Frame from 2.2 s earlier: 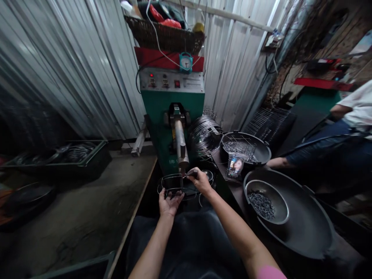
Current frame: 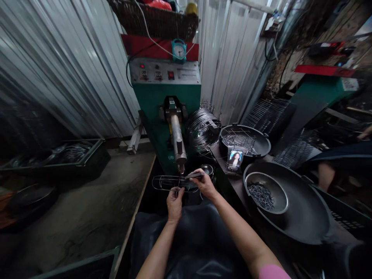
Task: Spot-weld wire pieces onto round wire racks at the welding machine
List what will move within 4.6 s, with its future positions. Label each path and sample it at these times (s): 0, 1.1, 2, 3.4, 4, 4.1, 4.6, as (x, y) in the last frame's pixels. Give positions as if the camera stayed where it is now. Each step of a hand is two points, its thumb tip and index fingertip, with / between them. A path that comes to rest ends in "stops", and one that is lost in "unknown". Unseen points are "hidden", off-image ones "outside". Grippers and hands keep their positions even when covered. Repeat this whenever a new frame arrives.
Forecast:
round wire rack: (173, 184) (181, 188) (178, 194) (178, 180) (181, 184) (179, 183) (175, 182)
flat metal strip: (194, 176) (196, 176) (200, 190) (195, 172) (205, 170) (202, 173) (195, 169)
left hand: (183, 188)/(180, 190) (187, 192)/(184, 193) (191, 200)/(188, 201) (185, 181)/(182, 183) (174, 184)/(173, 188) (172, 185)/(171, 189) (169, 183)/(168, 186)
right hand: (190, 179)/(192, 176) (193, 181)/(195, 178) (198, 193)/(198, 190) (192, 174)/(193, 174) (203, 173)/(204, 170) (198, 175)/(199, 172) (189, 174)/(190, 172)

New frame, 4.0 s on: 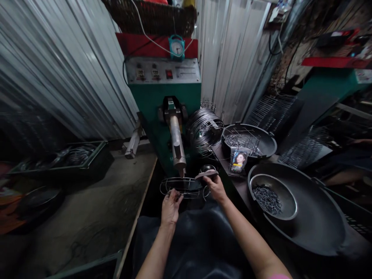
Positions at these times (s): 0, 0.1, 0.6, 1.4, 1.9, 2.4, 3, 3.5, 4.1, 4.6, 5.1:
round wire rack: (181, 188) (180, 188) (176, 186) (180, 186) (181, 188) (179, 185) (181, 187) (184, 186) (181, 193) (179, 212) (187, 208)
flat metal strip: (206, 174) (203, 177) (196, 173) (212, 174) (203, 178) (195, 172) (212, 175) (214, 175) (199, 181) hidden hidden
left hand: (175, 189)/(174, 192) (172, 190)/(171, 193) (169, 187)/(168, 191) (189, 184)/(170, 187) (177, 189)/(175, 190) (172, 185)/(173, 186) (181, 190)/(180, 191) (182, 189)/(182, 189) (173, 197)/(181, 197) (175, 228)/(174, 224) (182, 216)/(182, 203)
right hand: (205, 176)/(206, 173) (199, 180)/(200, 176) (190, 178)/(191, 176) (212, 174)/(211, 173) (199, 182)/(199, 180) (190, 175)/(192, 175) (211, 176)/(211, 174) (212, 178)/(213, 175) (194, 187)/(193, 184) (192, 207)/(189, 204) (197, 208)/(192, 205)

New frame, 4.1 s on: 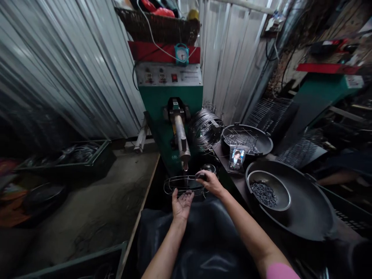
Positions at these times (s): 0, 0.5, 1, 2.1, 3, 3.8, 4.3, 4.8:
round wire rack: (184, 185) (184, 200) (191, 198) (193, 199) (194, 202) (203, 199) (204, 197) (200, 201)
pliers: outside outside outside outside hidden hidden hidden (300, 267)
left hand: (177, 190)/(184, 190) (180, 215)/(178, 213) (186, 205)/(186, 194) (184, 208)/(188, 195) (181, 212)/(184, 200) (194, 208)/(195, 192) (199, 206)/(194, 192) (192, 209)/(194, 200)
right hand: (197, 180)/(196, 177) (195, 196)/(192, 194) (200, 197)/(195, 195) (198, 193)/(198, 189) (233, 213)/(230, 208) (291, 221)/(289, 220) (301, 273)/(305, 269) (297, 258)/(295, 265)

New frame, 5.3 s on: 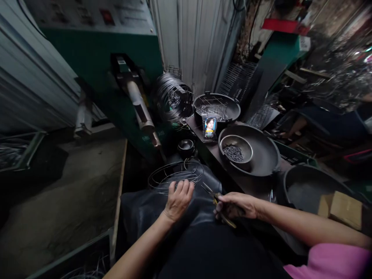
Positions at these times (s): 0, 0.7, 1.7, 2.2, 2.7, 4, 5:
round wire rack: (173, 177) (178, 180) (173, 170) (172, 164) (174, 162) (162, 155) (161, 158)
pliers: (220, 207) (225, 204) (197, 181) (249, 192) hidden hidden (274, 204)
left hand: (188, 189)/(193, 184) (197, 194)/(202, 190) (171, 175)/(175, 169) (164, 169)/(166, 159) (163, 166)/(164, 156) (153, 156)/(153, 145) (181, 175)/(178, 171)
right hand: (218, 198)/(219, 210) (215, 201)/(220, 207) (190, 174)/(192, 182) (247, 199)/(247, 197) (192, 158)/(190, 150) (168, 146)/(166, 142) (191, 135)/(191, 140)

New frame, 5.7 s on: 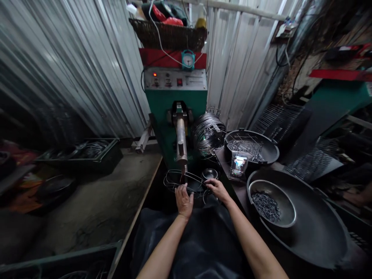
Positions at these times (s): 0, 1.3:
round wire rack: (184, 184) (175, 204)
left hand: (190, 192)/(186, 184) (178, 210)/(166, 196)
right hand: (206, 184)/(204, 183) (263, 203)/(260, 198)

